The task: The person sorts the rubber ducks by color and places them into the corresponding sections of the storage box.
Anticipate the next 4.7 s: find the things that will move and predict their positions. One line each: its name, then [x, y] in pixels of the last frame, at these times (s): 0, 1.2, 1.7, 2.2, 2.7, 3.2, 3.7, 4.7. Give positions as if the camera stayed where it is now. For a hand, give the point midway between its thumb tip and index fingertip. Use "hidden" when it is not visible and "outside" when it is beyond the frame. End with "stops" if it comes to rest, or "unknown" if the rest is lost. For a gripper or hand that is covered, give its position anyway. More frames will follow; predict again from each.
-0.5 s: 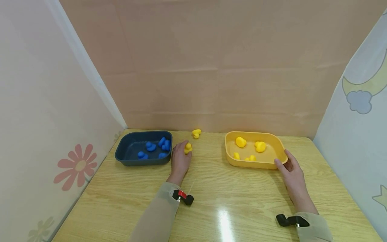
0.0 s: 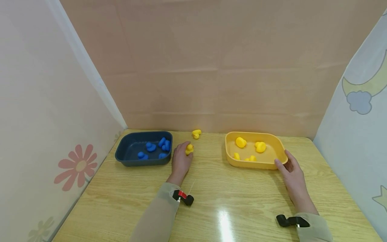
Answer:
yellow rubber duck: [189, 149] [210, 146] [229, 148] [244, 149] [242, 152] stops
left hand: [194, 149] [216, 145] [237, 147] [251, 150] [251, 148] [236, 142] [219, 135] [204, 129]

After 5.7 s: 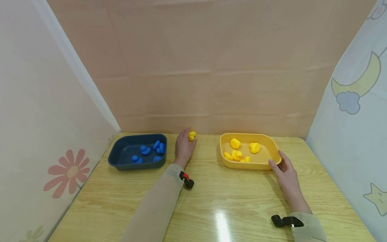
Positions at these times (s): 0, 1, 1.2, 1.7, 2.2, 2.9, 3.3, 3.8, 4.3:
yellow rubber duck: [192, 136] [193, 137] [193, 137] [194, 139] [197, 138] [210, 139] [221, 143] [230, 144] [226, 146]
left hand: [195, 134] [197, 137] [198, 137] [198, 139] [203, 138] [216, 140] [226, 143] [235, 145] [226, 144]

